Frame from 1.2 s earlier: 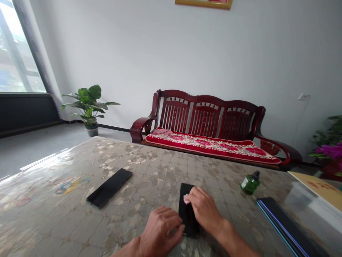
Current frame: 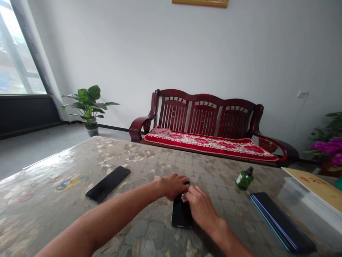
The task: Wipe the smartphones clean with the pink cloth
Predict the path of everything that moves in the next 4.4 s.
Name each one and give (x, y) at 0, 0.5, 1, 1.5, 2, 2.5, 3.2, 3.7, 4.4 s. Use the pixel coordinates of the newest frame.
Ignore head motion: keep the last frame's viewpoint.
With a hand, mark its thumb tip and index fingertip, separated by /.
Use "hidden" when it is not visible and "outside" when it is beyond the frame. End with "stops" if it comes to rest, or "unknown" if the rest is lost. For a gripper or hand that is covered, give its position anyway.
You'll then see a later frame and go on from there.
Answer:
black smartphone: (182, 205) (178, 199) (173, 200) stops
small pink cloth: (184, 198) (188, 195) (188, 194) (187, 191) (180, 189) (184, 194) (184, 205) (182, 202) (162, 191)
left hand: (174, 200)/(190, 192) (161, 208)/(168, 191) (160, 213)/(165, 190) (159, 212)/(164, 189) (160, 212)/(164, 190) (160, 211)/(163, 191) (160, 211)/(163, 190) (161, 213)/(163, 190) (162, 215)/(165, 188)
right hand: (186, 200)/(183, 204) (193, 196)/(186, 201) (192, 195)/(185, 198) (191, 191)/(185, 194) (184, 189)/(178, 192) (189, 195)/(182, 198) (190, 206)/(182, 208) (187, 202)/(179, 204) (166, 191)/(160, 195)

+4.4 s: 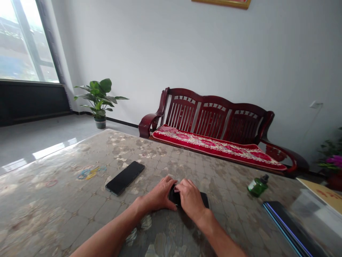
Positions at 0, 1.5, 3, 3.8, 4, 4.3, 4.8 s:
small pink cloth: (177, 189) (200, 193) (206, 187) (202, 187) (192, 192) (199, 190) (203, 190)
left hand: (177, 213)/(179, 186) (174, 207)/(180, 183) (175, 193)/(173, 187) (179, 194)/(180, 193) (181, 196)/(182, 196) stops
right hand: (181, 189)/(175, 193) (205, 195)/(197, 197) (207, 184)/(203, 185) (204, 189)/(198, 189) (197, 193)/(191, 193) (202, 193)/(197, 192) (206, 193)/(200, 191)

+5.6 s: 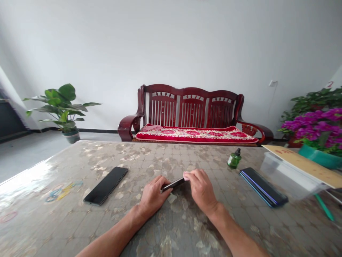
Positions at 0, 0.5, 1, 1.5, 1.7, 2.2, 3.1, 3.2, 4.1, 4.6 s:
black smartphone: (175, 184) (176, 184) (176, 183) (177, 183) (176, 183) (176, 183) (179, 180) (179, 179) (182, 174) (179, 183)
small pink cloth: (186, 176) (186, 176) (188, 174) (189, 174) (192, 171) (189, 172) (194, 171) (194, 169) (194, 163) (194, 166)
left hand: (168, 189)/(168, 189) (168, 189)/(168, 189) (167, 189)/(167, 190) (167, 189)/(167, 190) (167, 189)/(167, 190) (167, 188)/(166, 189) (166, 185)/(168, 185) (166, 185)/(168, 185) (181, 177)/(179, 180) (180, 181)/(180, 178)
right hand: (190, 177)/(185, 177) (191, 176)/(186, 176) (193, 175)/(188, 175) (193, 175)/(187, 175) (195, 173)/(190, 173) (195, 173)/(188, 173) (194, 170)/(193, 175) (195, 169)/(192, 171) (199, 164)/(192, 163) (198, 169)/(192, 168)

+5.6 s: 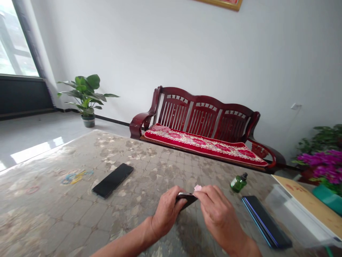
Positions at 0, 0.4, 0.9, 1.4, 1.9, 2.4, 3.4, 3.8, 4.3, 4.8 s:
black smartphone: (185, 201) (183, 202) (184, 201) (185, 200) (185, 200) (184, 200) (185, 200) (183, 199) (178, 197) (177, 197)
small pink cloth: (198, 189) (194, 191) (195, 189) (196, 188) (196, 188) (194, 187) (195, 186) (190, 184) (190, 197) (185, 201)
left hand: (184, 198)/(184, 200) (186, 197)/(185, 199) (188, 197)/(186, 198) (187, 197)/(185, 198) (188, 198)/(186, 199) (188, 197)/(187, 198) (186, 195)/(185, 196) (184, 193)/(183, 192) (177, 187)/(175, 186) (176, 188)/(175, 190)
right hand: (205, 198)/(194, 195) (202, 201)/(190, 199) (202, 199)/(192, 199) (202, 197)/(192, 199) (202, 197)/(193, 201) (201, 197)/(191, 199) (200, 195)/(190, 197) (194, 188)/(189, 184) (189, 192)/(186, 200) (185, 196)/(182, 204)

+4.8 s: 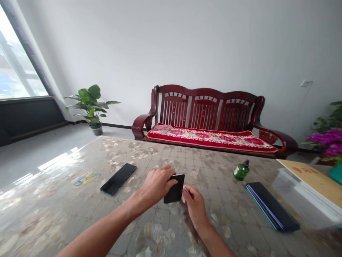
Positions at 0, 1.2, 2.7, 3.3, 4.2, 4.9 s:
black smartphone: (175, 188) (181, 189) (181, 189) (180, 191) (177, 188) (179, 195)
small pink cloth: (185, 191) (196, 180) (180, 187) (183, 182) (190, 179) (186, 181)
left hand: (174, 180)/(173, 182) (171, 193)/(172, 193) (173, 193)/(175, 196) (173, 195)/(175, 196) (169, 191)/(171, 184) (168, 213)/(178, 194)
right hand: (184, 187)/(182, 195) (199, 184)/(195, 180) (183, 189)/(178, 188) (186, 185)/(181, 185) (193, 175)/(189, 176) (188, 180)/(184, 180)

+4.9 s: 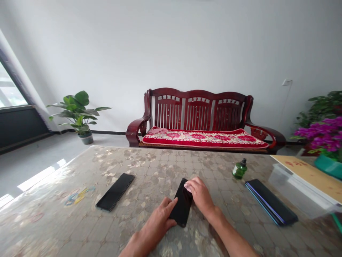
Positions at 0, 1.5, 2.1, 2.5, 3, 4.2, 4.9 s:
small pink cloth: (188, 186) (184, 196) (182, 187) (182, 195) (183, 191) (191, 193) (184, 187)
left hand: (171, 222)/(180, 201) (185, 227)/(183, 216) (184, 226)/(184, 216) stops
right hand: (190, 185)/(185, 186) (188, 195)/(182, 196) (187, 187)/(181, 190) (188, 192)/(181, 196) (188, 189)/(181, 193) (196, 192)/(189, 195) (189, 186)/(183, 189)

